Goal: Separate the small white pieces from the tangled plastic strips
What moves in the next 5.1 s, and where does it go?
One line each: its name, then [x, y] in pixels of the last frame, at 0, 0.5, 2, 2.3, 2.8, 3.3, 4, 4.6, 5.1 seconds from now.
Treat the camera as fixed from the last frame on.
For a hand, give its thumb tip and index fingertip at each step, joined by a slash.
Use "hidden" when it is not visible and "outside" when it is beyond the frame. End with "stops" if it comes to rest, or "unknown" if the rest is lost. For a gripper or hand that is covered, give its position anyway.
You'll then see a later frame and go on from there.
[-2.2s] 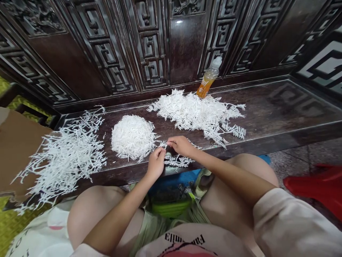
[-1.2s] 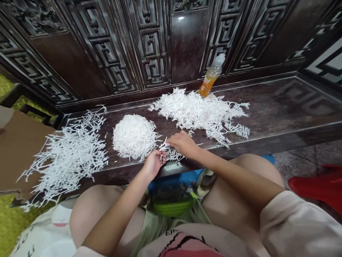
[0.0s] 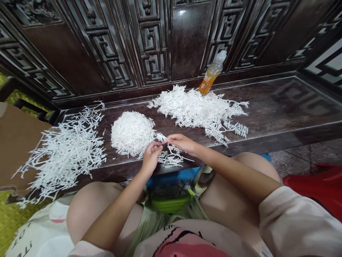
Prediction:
small bunch of branched white plastic strips: [169, 151] [173, 150] [171, 151] [172, 152] [171, 151] [170, 150] [168, 149] [170, 148] [172, 144]
left hand: [162, 146]/[162, 145] [171, 152]/[171, 155] [165, 145]/[165, 145] [168, 148]/[164, 139] [164, 148]/[164, 143] [163, 146]/[162, 153] [164, 152]/[164, 157] [167, 152]/[167, 161] [172, 154]/[170, 163]
right hand: [166, 140]/[164, 143] [168, 139]/[166, 143] [168, 146]/[169, 143] [168, 145]/[170, 145] [166, 145]/[170, 148] [167, 145]/[172, 149] [167, 147]/[173, 151] [168, 146]/[174, 150] [174, 136]/[175, 141]

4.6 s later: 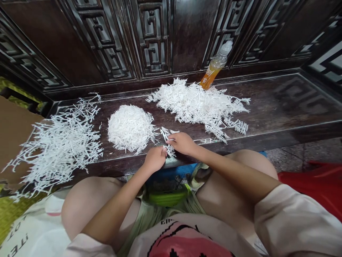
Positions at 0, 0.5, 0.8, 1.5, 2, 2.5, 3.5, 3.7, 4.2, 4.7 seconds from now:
small bunch of branched white plastic strips: [169, 144] [171, 140] [180, 130] [176, 137] [175, 142] [172, 143] [176, 139] [176, 139] [178, 139] [194, 121]
left hand: [166, 148]/[166, 157] [171, 150]/[169, 159] [160, 142]/[161, 150] [137, 129]/[132, 124] [160, 140]/[159, 132] [170, 146]/[171, 147] [170, 142]/[167, 152] [171, 143]/[168, 153] [174, 144]/[169, 154] [178, 150]/[173, 163]
right hand: [167, 142]/[173, 146] [173, 132]/[174, 137] [180, 121]/[182, 128] [171, 130]/[177, 136] [172, 134]/[170, 139] [170, 140]/[170, 142] [171, 128]/[174, 136] [172, 127]/[175, 135] [175, 127]/[175, 135] [183, 116]/[185, 124]

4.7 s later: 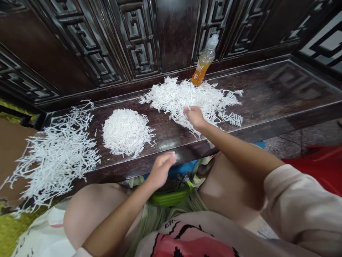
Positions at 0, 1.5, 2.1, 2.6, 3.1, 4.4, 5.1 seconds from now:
small bunch of branched white plastic strips: [188, 120] [174, 137] [175, 137] [174, 136] [168, 138] [166, 140] [167, 141]
left hand: [171, 151]/[168, 163] [140, 137]/[136, 139] [132, 133]/[137, 138] [134, 137]/[133, 131] [165, 147]/[165, 142] [161, 145]/[161, 152] [168, 153]/[169, 157]
right hand: [177, 116]/[179, 123] [166, 125]/[170, 131] [166, 126]/[170, 131] [165, 127]/[169, 132] [161, 131]/[163, 137] [163, 130]/[166, 137] unknown

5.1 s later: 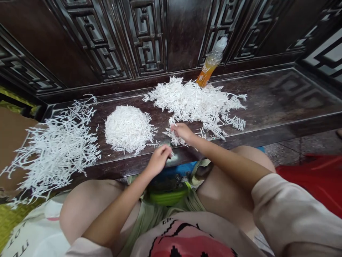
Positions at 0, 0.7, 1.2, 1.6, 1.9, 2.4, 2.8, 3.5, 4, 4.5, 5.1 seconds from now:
small bunch of branched white plastic strips: [171, 140] [172, 142] [171, 142] [170, 140] [170, 139] [178, 132] [172, 141] stops
left hand: [172, 152]/[173, 156] [170, 146]/[171, 150] [172, 148]/[171, 152] [168, 145]/[166, 152] [166, 148]/[165, 152] [164, 147]/[164, 152] [169, 145]/[170, 149] [169, 144]/[169, 150] [167, 145]/[168, 147] [164, 145]/[167, 149] [173, 149]/[173, 153]

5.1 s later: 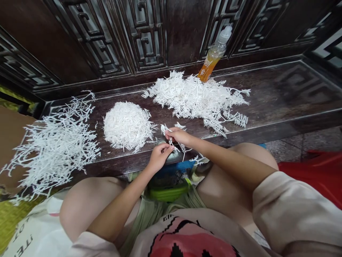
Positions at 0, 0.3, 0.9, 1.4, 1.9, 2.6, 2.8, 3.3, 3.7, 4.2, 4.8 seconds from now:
small bunch of branched white plastic strips: [172, 138] [171, 137] [174, 132] [171, 136] [171, 132] [170, 133] [170, 133] [185, 123] [170, 135] [170, 133] [172, 129]
left hand: [173, 146]/[172, 151] [167, 142]/[168, 150] [161, 142]/[165, 144] [169, 142]/[169, 149] [160, 140]/[161, 144] [165, 144]/[168, 148] [163, 143]/[167, 146] [168, 153]/[168, 160] [163, 141]/[167, 146] [165, 143]/[169, 150] [142, 136]/[146, 141]
right hand: [164, 131]/[169, 138] [167, 127]/[170, 134] [169, 123]/[171, 131] [166, 129]/[168, 136] [167, 128]/[167, 133] [167, 129]/[167, 133] [166, 129]/[167, 134] [180, 112]/[180, 117] [165, 130]/[166, 137] [166, 129]/[167, 135] [170, 127]/[171, 133]

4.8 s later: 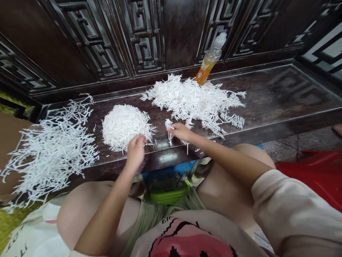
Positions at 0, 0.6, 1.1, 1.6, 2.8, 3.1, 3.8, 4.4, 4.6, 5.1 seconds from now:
small bunch of branched white plastic strips: [171, 131] [169, 137] [166, 137] [168, 137] [167, 141] [164, 139] [176, 129] [167, 137] [165, 140] [166, 143]
left hand: [142, 139]/[145, 144] [160, 144]/[161, 141] [158, 142]/[160, 145] [158, 141]/[160, 141] [162, 142]/[162, 145] [156, 140]/[157, 144] [126, 137]/[129, 138] [134, 131]/[132, 136] [135, 131]/[134, 130] [161, 140]/[157, 150]
right hand: [169, 129]/[170, 135] [164, 146]/[164, 147] [170, 142]/[163, 141] [167, 141]/[177, 143] [171, 138]/[172, 139] [169, 135]/[172, 139] [179, 129]/[181, 133] [172, 135]/[175, 138] [171, 136]/[173, 140] [170, 140]/[172, 142]

